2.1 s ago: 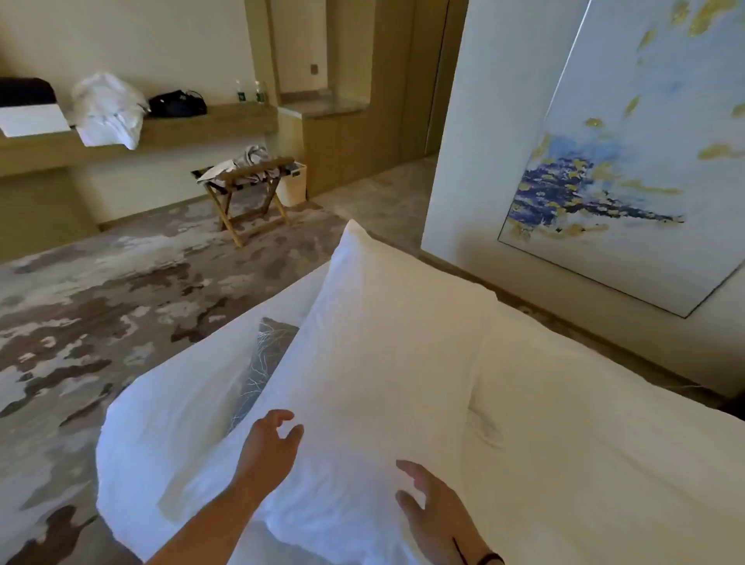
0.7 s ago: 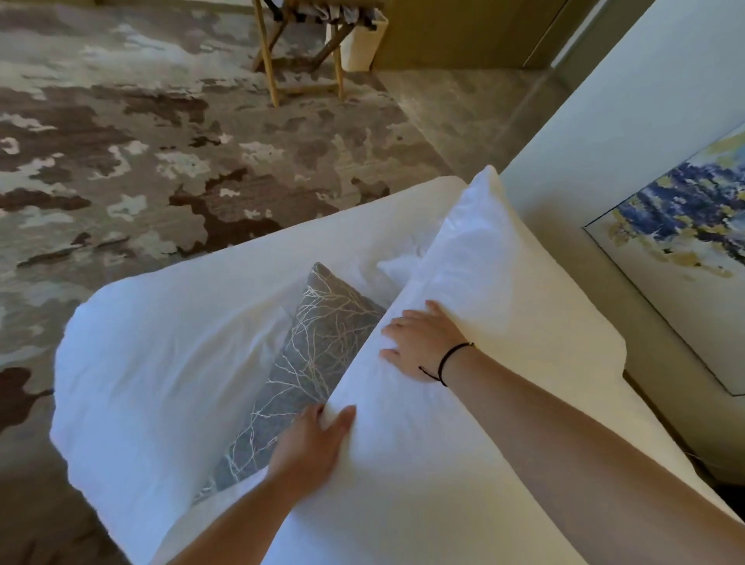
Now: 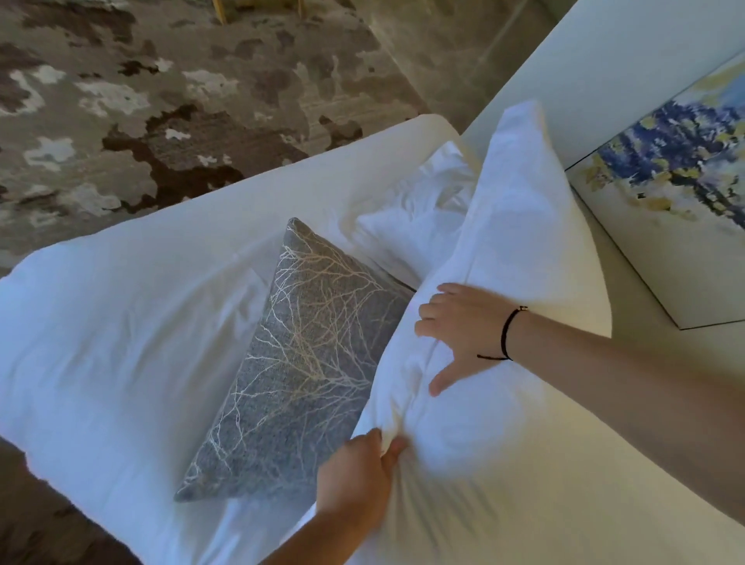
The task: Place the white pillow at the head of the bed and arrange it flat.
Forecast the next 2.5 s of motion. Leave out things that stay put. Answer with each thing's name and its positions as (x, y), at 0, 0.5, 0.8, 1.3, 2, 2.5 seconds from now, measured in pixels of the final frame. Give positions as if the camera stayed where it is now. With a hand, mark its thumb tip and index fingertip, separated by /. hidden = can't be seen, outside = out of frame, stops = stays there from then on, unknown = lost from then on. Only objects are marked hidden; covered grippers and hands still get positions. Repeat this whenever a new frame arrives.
large white pillow: (501, 390) (621, 530) outside outside outside outside
left hand: (400, 434)/(375, 456) (512, 548)/(473, 560) outside outside outside outside
right hand: (429, 391)/(429, 335) (560, 446)/(554, 434) outside outside outside outside

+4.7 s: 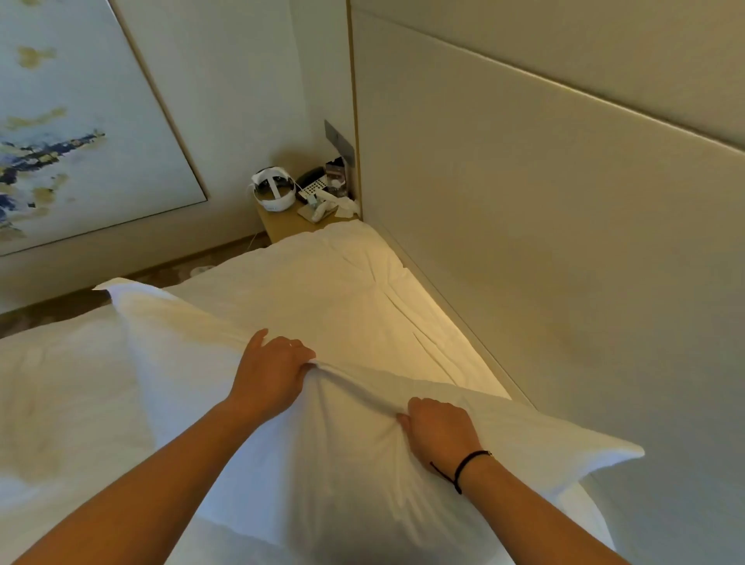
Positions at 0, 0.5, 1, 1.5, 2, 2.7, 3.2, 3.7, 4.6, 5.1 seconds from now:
large white pillow: (349, 454) (440, 343) (436, 342) (447, 339) (454, 336) stops
left hand: (308, 356)/(313, 354) (453, 284)/(431, 240) (469, 320)/(437, 304) (495, 346)/(463, 324) (337, 447)/(333, 439) outside outside outside outside outside
right hand: (399, 410)/(414, 420) (517, 291)/(521, 296) (513, 370)/(545, 329) (567, 377)/(575, 379) (392, 415)/(392, 384) outside outside outside outside outside

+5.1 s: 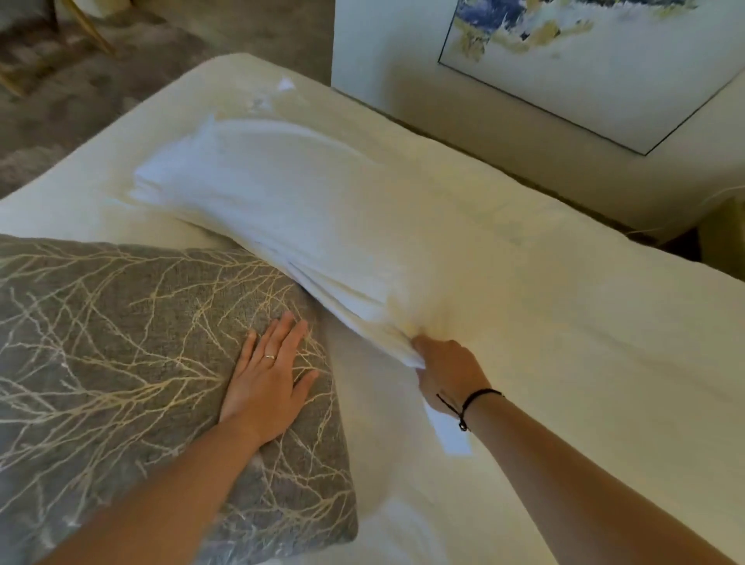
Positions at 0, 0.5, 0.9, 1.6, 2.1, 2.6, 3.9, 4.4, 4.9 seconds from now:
smaller white pillow: (326, 227) (474, 445) outside outside outside outside outside outside outside
left hand: (315, 367)/(298, 319) outside unknown
right hand: (424, 362)/(413, 351) outside unknown

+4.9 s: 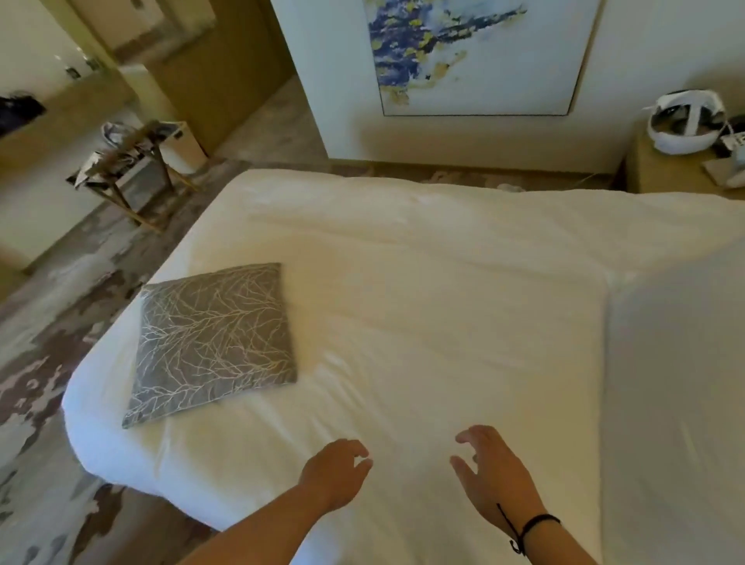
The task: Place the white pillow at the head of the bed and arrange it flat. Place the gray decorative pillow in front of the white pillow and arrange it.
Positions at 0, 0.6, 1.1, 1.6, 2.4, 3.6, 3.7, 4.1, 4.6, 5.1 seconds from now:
gray branch-patterned cushion: (212, 338) (212, 338) (219, 335) (266, 335) (668, 375) (654, 359) stops
left hand: (371, 457)/(369, 452) (225, 387)/(218, 371) (223, 394)/(206, 364) (279, 377)/(249, 329) (674, 539)/(625, 440) outside outside outside outside outside
right hand: (450, 454)/(452, 439) (275, 377)/(287, 379) (254, 353)/(259, 361) (277, 332)/(276, 336) outside outside outside outside outside outside

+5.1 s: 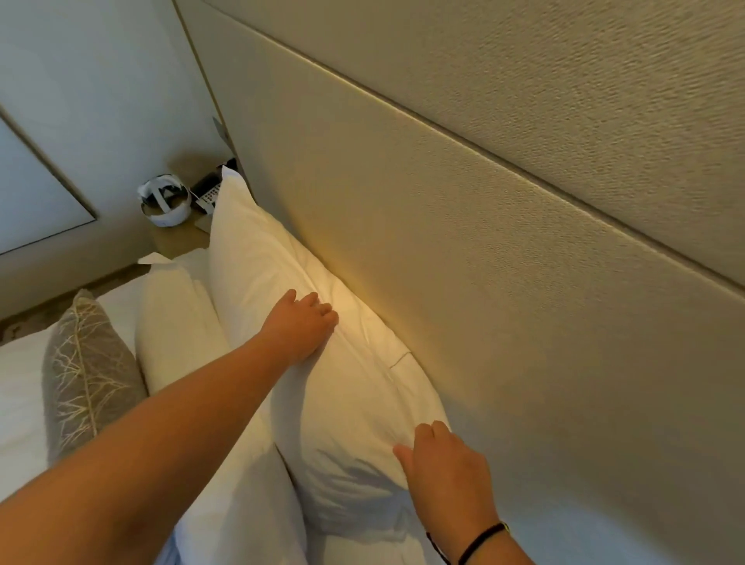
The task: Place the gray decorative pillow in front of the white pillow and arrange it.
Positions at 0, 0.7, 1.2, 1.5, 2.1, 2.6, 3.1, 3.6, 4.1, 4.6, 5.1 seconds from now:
large white pillow: (326, 373) (333, 390) (317, 363) (308, 348) (292, 318) (281, 303) (280, 303) (305, 324) (324, 351) (339, 367) (358, 358)
smaller white pillow: (215, 425) (215, 425) (215, 425) (215, 425) (215, 425) (215, 425) (215, 425) (215, 425) (215, 425) (215, 425) (262, 420)
left hand: (319, 329)/(330, 313) (331, 316)/(340, 309) (330, 288)/(332, 282) (304, 254)/(304, 254) (291, 224)/(289, 222) (244, 186)/(254, 179) (227, 143)/(231, 137) (289, 267)/(309, 255) (290, 248)/(286, 251) (287, 249)/(301, 230) (193, 368)/(216, 360)
right hand: (394, 439)/(413, 441) (411, 476)/(437, 488) (339, 329)/(351, 307) (352, 303)/(336, 296) (298, 256)/(299, 256) (302, 245)/(305, 239) (300, 243)/(306, 236) (300, 291)/(317, 286) (344, 372)/(378, 375) (409, 361)/(420, 381) (213, 489)/(258, 467)

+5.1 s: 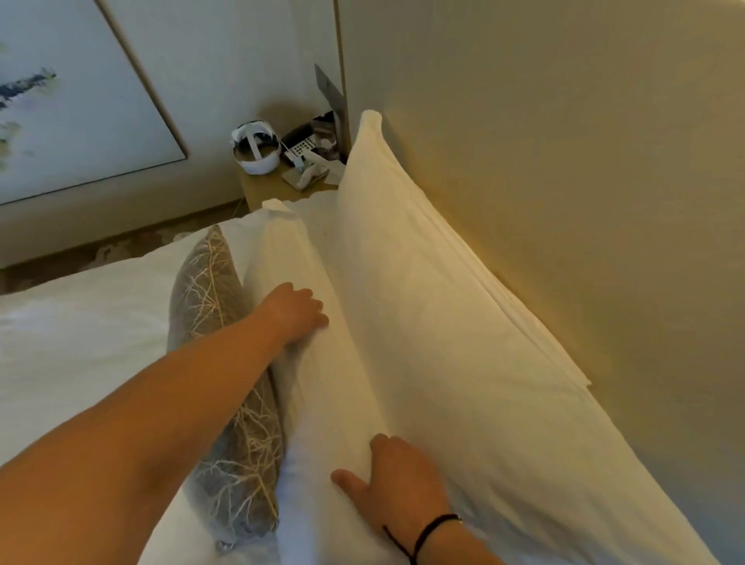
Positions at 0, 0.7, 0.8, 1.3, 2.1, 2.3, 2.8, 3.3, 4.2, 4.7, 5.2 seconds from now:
smaller white pillow: (326, 384) (320, 381) (324, 388) (325, 403) (329, 405) (327, 400) (312, 374) (297, 362) (305, 363) (322, 373) (328, 386)
left hand: (301, 327)/(321, 322) (281, 300)/(282, 301) (281, 312)/(287, 311) (322, 377)/(338, 365) (339, 361)/(337, 361) (317, 345)/(323, 340) (318, 297)/(322, 293) (246, 205)/(253, 200) (296, 287)/(319, 286) (318, 261)/(315, 264) (301, 304)/(284, 318)
right hand: (333, 468)/(371, 450) (325, 451)/(351, 471) (322, 460)/(346, 476) (360, 482)/(374, 464) (420, 519)/(403, 516) (393, 486)/(383, 480) (333, 334)/(320, 326) (326, 303)/(307, 296) (328, 326)/(320, 321) (368, 358)/(350, 361) (302, 452)/(346, 449)

